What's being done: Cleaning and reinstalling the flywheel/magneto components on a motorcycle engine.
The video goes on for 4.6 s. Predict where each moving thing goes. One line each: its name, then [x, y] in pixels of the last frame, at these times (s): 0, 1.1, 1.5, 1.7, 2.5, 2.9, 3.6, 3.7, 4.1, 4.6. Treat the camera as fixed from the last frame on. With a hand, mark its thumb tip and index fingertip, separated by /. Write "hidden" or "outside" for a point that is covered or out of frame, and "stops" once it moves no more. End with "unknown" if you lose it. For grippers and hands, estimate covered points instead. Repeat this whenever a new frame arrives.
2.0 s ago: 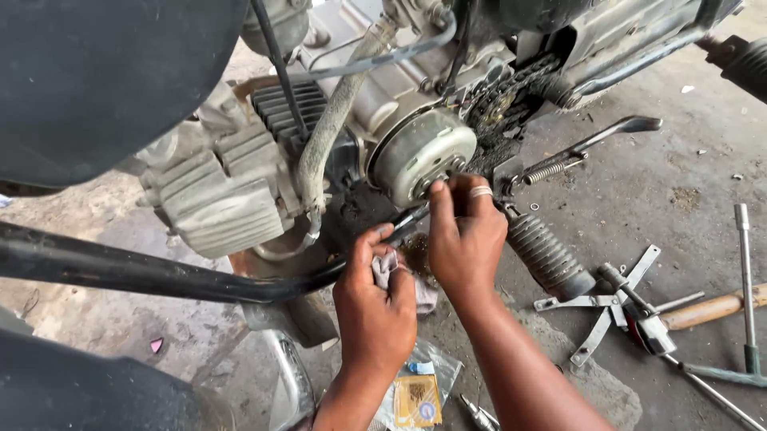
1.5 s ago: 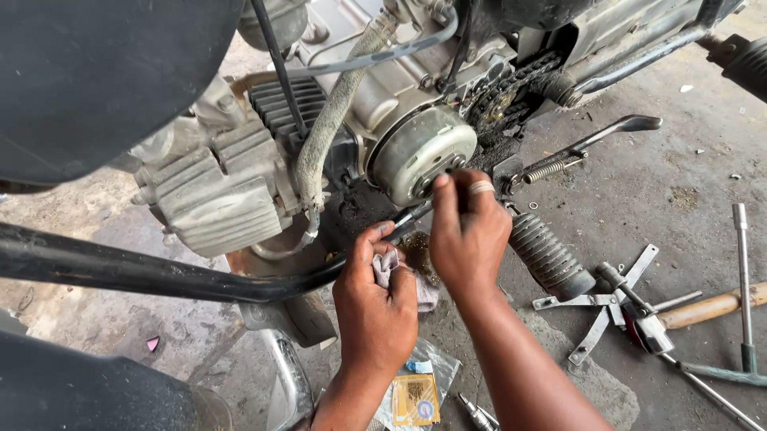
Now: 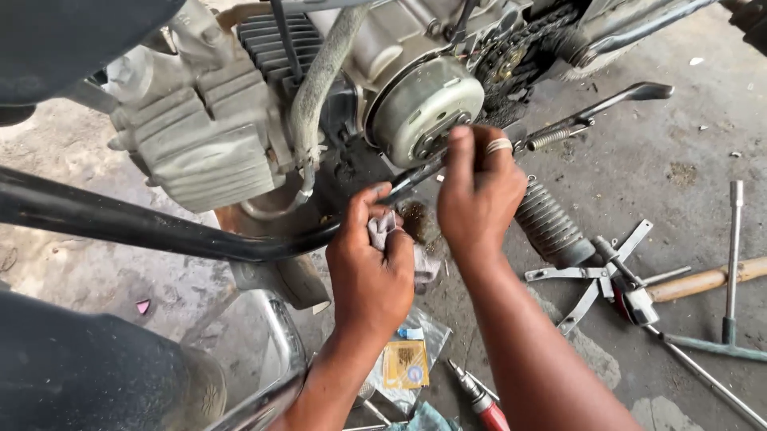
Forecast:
pale lilac cloth rag: [398, 244] [402, 252] [399, 242] [400, 245] [395, 243] [499, 277] [469, 390] [465, 392] [474, 369] [489, 328]
scissor-style metal flywheel holder: [599, 274] [599, 274] [599, 274] [599, 274] [599, 274] [599, 274] [610, 269] [608, 271] [645, 262] outside
left hand: [394, 229]/[387, 192] [397, 227]/[389, 189] [394, 229]/[388, 189] [395, 226]/[387, 188] [389, 223]/[381, 186] [487, 306]/[480, 264] [478, 399]/[473, 376] [475, 399]/[471, 377] [473, 389]/[474, 377] [519, 324]/[508, 307]
right hand: [453, 133]/[459, 141] [447, 139]/[457, 141] [444, 136]/[458, 133] [440, 142]/[451, 140] [440, 138]/[452, 130] [462, 357]/[448, 339] [570, 288]/[573, 277] [571, 286]/[572, 279] [630, 281]/[631, 273] [737, 148]/[719, 118]

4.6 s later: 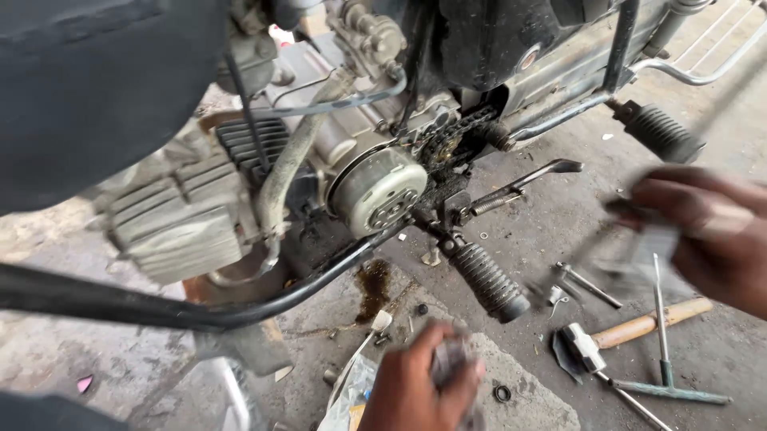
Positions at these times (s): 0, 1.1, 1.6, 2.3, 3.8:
pale lilac cloth rag: [453, 365] [435, 319] [422, 259] [419, 266] [377, 225]
scissor-style metal flywheel holder: [641, 221] [468, 171] [477, 167] [468, 156] [486, 160]
left hand: [477, 359]/[469, 345] [429, 257]/[423, 265] [410, 226]/[405, 233] [406, 224]/[402, 230] [447, 182]/[447, 147]
right hand: [616, 211]/[601, 189] [478, 192]/[455, 165] [476, 193]/[453, 162] [453, 173]/[443, 153] [470, 184]/[479, 144]

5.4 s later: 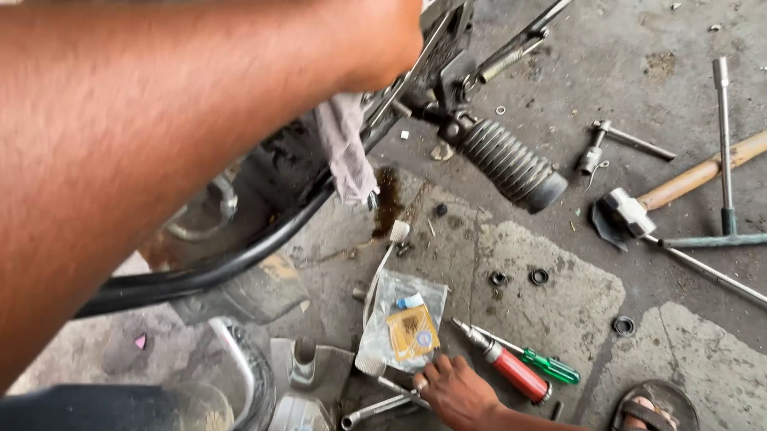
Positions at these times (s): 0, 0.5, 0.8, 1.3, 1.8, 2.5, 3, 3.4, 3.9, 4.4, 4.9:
pale lilac cloth rag: [345, 146] [356, 167] [363, 163] [363, 172] [356, 180] [351, 182] [346, 194] [332, 208] [312, 207] [359, 186] [344, 183]
scissor-style metal flywheel holder: [407, 74] [466, 1] outside [474, 3] [466, 28] [462, 28] [462, 29] [469, 23] stops
steel wrench: [386, 405] [395, 347] [402, 298] [421, 177] [400, 162] [396, 157] [386, 164] [377, 164] [299, 236] [389, 163] [378, 165]
left hand: [346, 54]/[346, 45] [390, 36]/[399, 28] [414, 50]/[411, 27] [420, 55]/[418, 32] [411, 63]/[408, 48] [413, 71]/[410, 46] [410, 66]/[413, 42] [410, 64]/[415, 46] [409, 59]/[411, 45] [412, 60]/[412, 44] [417, 63]/[408, 50]

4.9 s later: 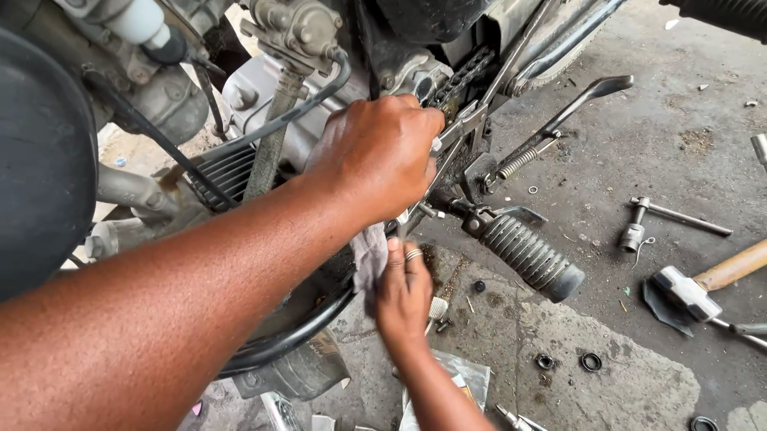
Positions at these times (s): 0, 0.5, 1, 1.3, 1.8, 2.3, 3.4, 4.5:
pale lilac cloth rag: [368, 257] [376, 276] [385, 256] [378, 256] [351, 286] [372, 267] [382, 261] [371, 273]
steel wrench: [400, 236] [422, 243] [412, 231] [409, 234] [381, 259] [419, 240] [414, 240] [406, 252]
left hand: [426, 155]/[418, 145] [426, 153]/[418, 147] [424, 153]/[416, 144] [429, 154]/[416, 148] [438, 156]/[425, 147] [437, 152]/[428, 149] [435, 151]/[426, 148] [458, 154]/[444, 141]
right hand: [394, 243]/[378, 263] [426, 253]/[372, 239] [421, 225]/[412, 259] [413, 244]/[403, 263] [393, 257]/[348, 286] [428, 258]/[392, 287] [418, 250]/[403, 273] [405, 267]/[372, 296]

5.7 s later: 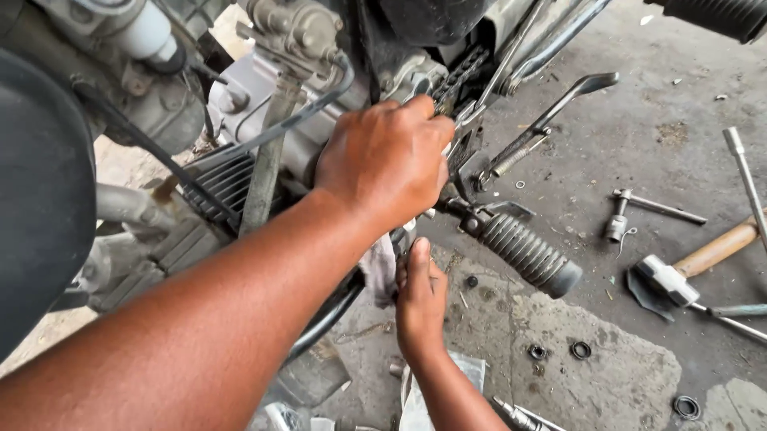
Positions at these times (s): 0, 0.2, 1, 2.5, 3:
pale lilac cloth rag: [379, 268] [377, 263] [371, 279] [374, 267] [371, 286]
steel wrench: [407, 242] [405, 238] [405, 260] hidden [474, 326]
left hand: [431, 153]/[427, 151] [432, 156]/[426, 152] [451, 194]/[436, 173] [456, 192]/[451, 161] [463, 191]/[457, 161]
right hand: [426, 244]/[406, 283] [421, 239]/[405, 275] [406, 264]/[394, 285] [416, 259]/[393, 284] [514, 341]/[511, 339]

